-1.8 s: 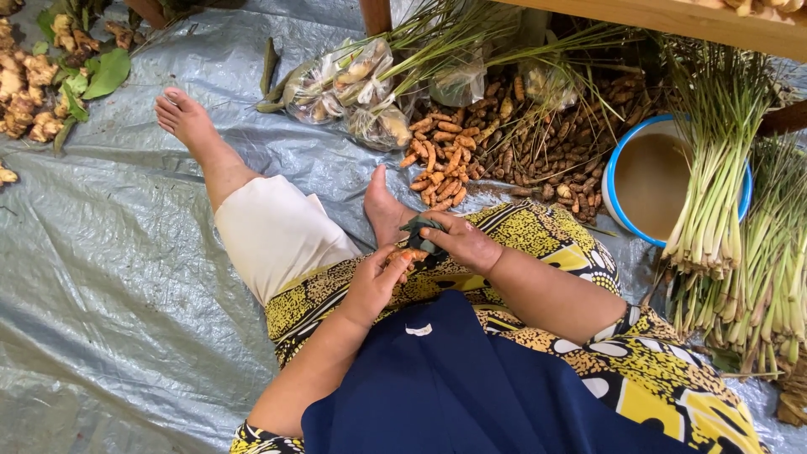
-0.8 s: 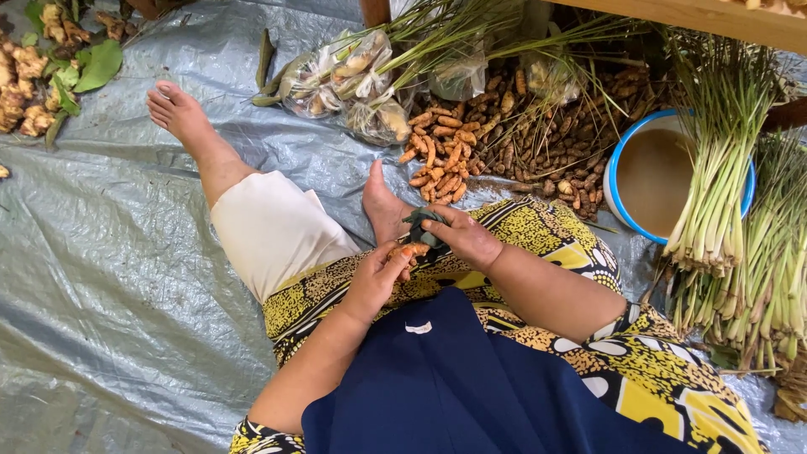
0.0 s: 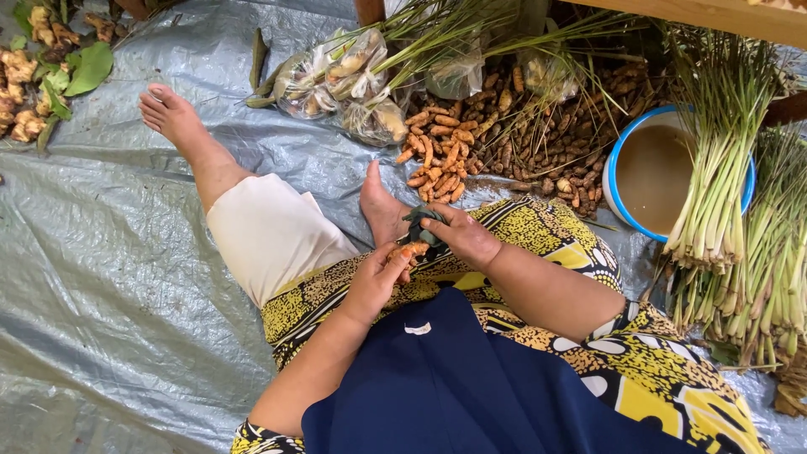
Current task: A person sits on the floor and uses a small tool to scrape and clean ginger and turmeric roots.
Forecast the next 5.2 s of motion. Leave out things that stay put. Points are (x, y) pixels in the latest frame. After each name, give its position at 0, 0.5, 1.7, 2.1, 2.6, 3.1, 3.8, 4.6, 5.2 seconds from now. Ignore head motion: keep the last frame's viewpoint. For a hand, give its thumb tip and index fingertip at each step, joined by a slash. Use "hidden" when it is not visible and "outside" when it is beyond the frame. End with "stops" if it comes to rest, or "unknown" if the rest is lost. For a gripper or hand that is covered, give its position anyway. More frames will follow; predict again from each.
left hand: (407, 252)/(412, 258) (404, 251)/(410, 260) (407, 250)/(409, 257) (404, 250)/(408, 255) (403, 251)/(407, 254) (403, 249)/(409, 252) (404, 248)/(410, 250) (406, 243)/(411, 246) (402, 247)/(406, 243)
right hand: (427, 215)/(418, 216) (421, 222)/(410, 216) (427, 214)/(416, 214) (428, 207)/(421, 216) (425, 212)/(419, 218) (429, 213)/(422, 216) (432, 209)/(423, 208) (437, 209)/(430, 212) (432, 208)/(429, 203)

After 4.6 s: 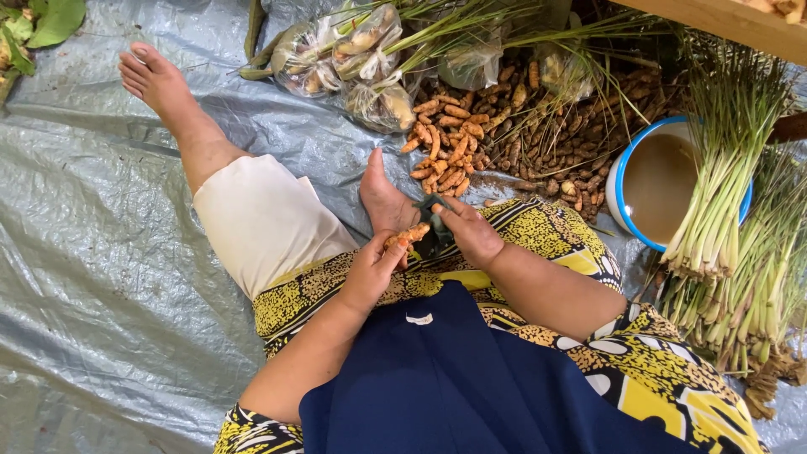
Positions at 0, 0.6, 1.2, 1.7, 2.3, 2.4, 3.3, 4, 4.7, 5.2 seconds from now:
dark green scrubbing cloth: (434, 227) (427, 231) (423, 265) (428, 259) (431, 251) (434, 248) (410, 239) (402, 237) (397, 234) (401, 239)
knobby orange turmeric root: (407, 236) (402, 237) (411, 242) (410, 227) (454, 183) (461, 170) hidden hidden hidden hidden
left hand: (403, 242)/(407, 245) (400, 247)/(403, 242) (400, 242)/(412, 249) (409, 242)/(400, 218) (394, 234)/(409, 230) (398, 234)/(414, 240) (397, 243)/(398, 244) (403, 236)/(385, 249) (388, 226)/(382, 240) (389, 242)/(401, 235)
right hand: (434, 209)/(426, 211) (430, 208)/(425, 203) (422, 240)/(406, 207) (418, 232)/(417, 219) (462, 195)/(456, 181) (471, 181)/(464, 166) outside (505, 54)/(509, 70) (428, 173)/(428, 163) (421, 155)/(425, 151)

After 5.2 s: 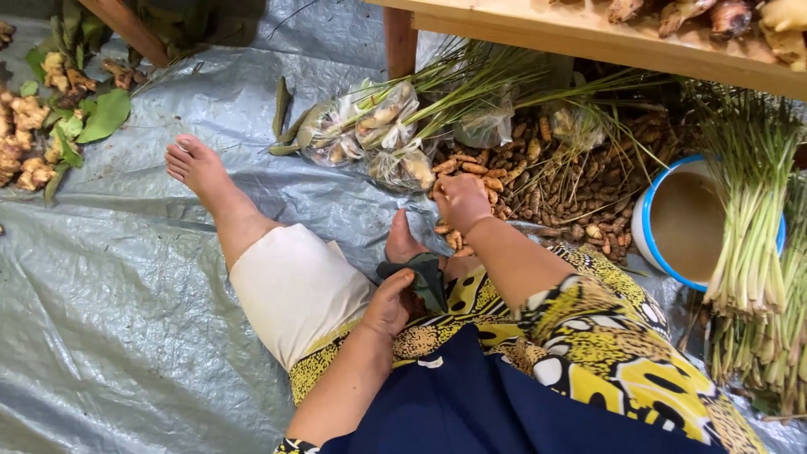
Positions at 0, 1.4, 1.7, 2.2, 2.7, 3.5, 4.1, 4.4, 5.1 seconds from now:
dark green scrubbing cloth: (422, 279) (442, 272) (414, 308) (410, 296) (420, 279) (431, 288) (423, 298) (423, 292) (429, 303)
slender orange turmeric root: hidden (402, 310) (404, 311) (408, 313) (413, 316) (420, 302) (421, 318) (415, 309) (413, 315)
left hand: (411, 282)/(423, 275) (407, 316)/(387, 271) (412, 316)/(401, 281) (419, 316)/(387, 273) (417, 313)/(389, 277) (418, 310)/(418, 329) (429, 317)/(417, 335) (414, 312)/(417, 332) (420, 318)/(412, 337)
right hand: (436, 197)/(440, 193) (449, 268)/(441, 253) (420, 315)/(403, 284) (413, 304)/(408, 288) (433, 280)/(415, 272) (438, 274)/(428, 283) (421, 285)/(419, 295) (424, 282)/(410, 278) (423, 293)/(423, 299)

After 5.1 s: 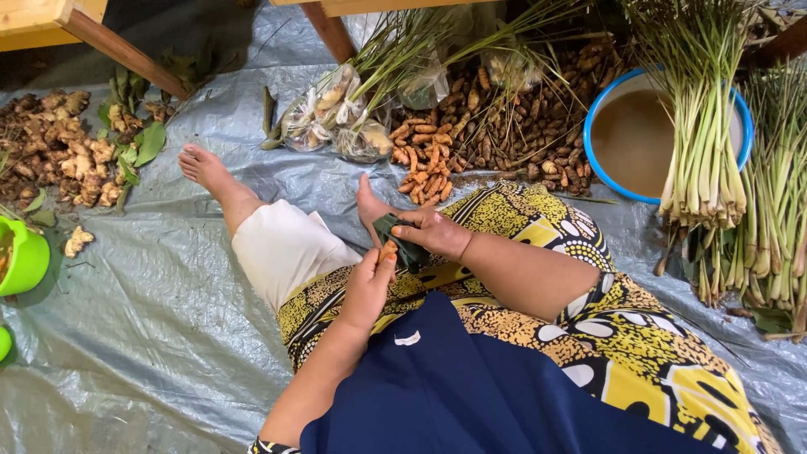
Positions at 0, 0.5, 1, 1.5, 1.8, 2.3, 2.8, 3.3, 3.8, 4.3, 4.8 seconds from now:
dark green scrubbing cloth: (398, 237) (403, 236) (402, 238) (403, 241) (401, 238) (403, 242) (407, 231) (407, 245) (403, 254) (398, 237) (377, 230)
left hand: (392, 253)/(391, 274) (394, 251)/(393, 271) (391, 255)/(391, 279) (403, 261)/(387, 267) (389, 253)/(390, 272) (401, 257)/(386, 271) (379, 247)/(386, 265) (390, 251)/(389, 252) (383, 251)/(384, 244) (384, 254)/(392, 249) (382, 256)/(394, 262)
right hand: (390, 227)/(393, 235) (395, 229)/(397, 232) (392, 227)/(398, 236) (392, 225)/(396, 233) (388, 231)/(391, 235) (391, 229)/(396, 234) (398, 215)/(397, 217) (391, 236)/(397, 239) (391, 249)/(391, 243) (399, 226)/(386, 211) (391, 252)/(374, 244)

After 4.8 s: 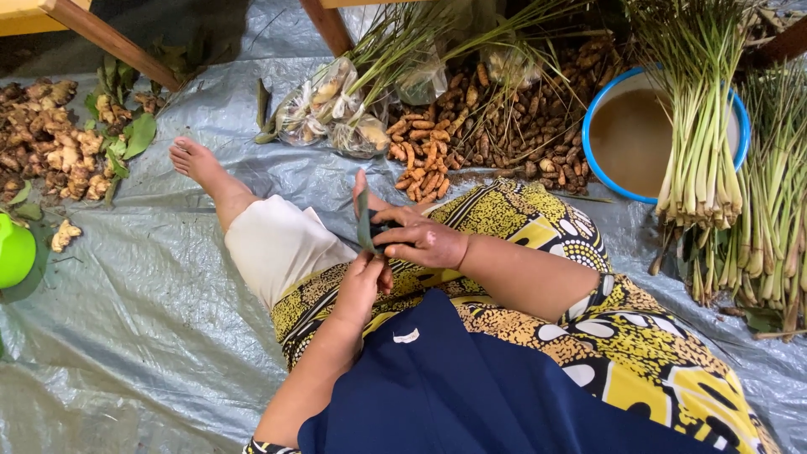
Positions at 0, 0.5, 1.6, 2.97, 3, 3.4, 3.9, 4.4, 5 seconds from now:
dark green scrubbing cloth: (373, 227) (390, 245) (389, 248) (411, 266) (411, 267) (411, 267) (412, 267) (412, 266) (419, 266)
slender orange turmeric root: (381, 259) (383, 260) (383, 259) (388, 265) (389, 265) (389, 264) (389, 264) (390, 264) (398, 267)
left hand: (377, 253)/(389, 259) (388, 259)/(391, 264) (387, 260)/(392, 272) (396, 264)/(394, 271) (396, 264)/(394, 272) (396, 264)/(394, 273) (401, 267)/(396, 269) (398, 267)/(394, 269) (406, 270)/(401, 278)
right hand: (387, 250)/(370, 242) (391, 249)/(380, 238) (390, 239)/(384, 241) (396, 255)/(390, 258) (396, 255)/(390, 258) (395, 252)/(389, 255) (396, 255)/(391, 258) (394, 253)/(394, 255) (393, 248)/(394, 252)

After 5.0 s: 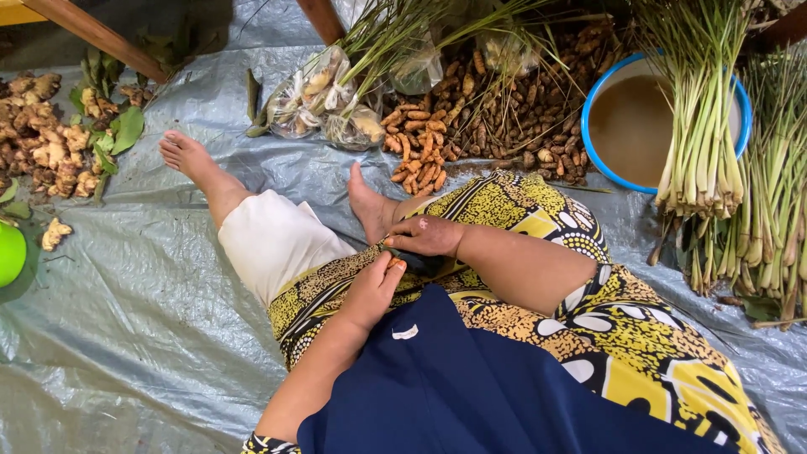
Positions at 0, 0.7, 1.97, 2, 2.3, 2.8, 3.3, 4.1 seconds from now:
dark green scrubbing cloth: (416, 261) (422, 259) (415, 262) (415, 263) (409, 231) (391, 252) (389, 242) (396, 239)
slender orange turmeric root: (395, 262) (396, 261) (387, 258) (389, 258) (391, 251) (380, 261) (376, 256) (388, 261)
left hand: (402, 266)/(398, 273) (404, 263)/(400, 272) (390, 257)/(398, 270) (391, 256)/(398, 272) (388, 257)/(398, 264) (381, 262)/(392, 271) (378, 256)/(392, 257) (390, 262)/(403, 271)
right hand: (389, 243)/(390, 247) (399, 240)/(404, 242) (390, 244)/(389, 247) (390, 242)/(388, 247) (402, 206)/(399, 210) (387, 246)/(376, 241) (383, 245)/(373, 230) (393, 229)/(394, 237)

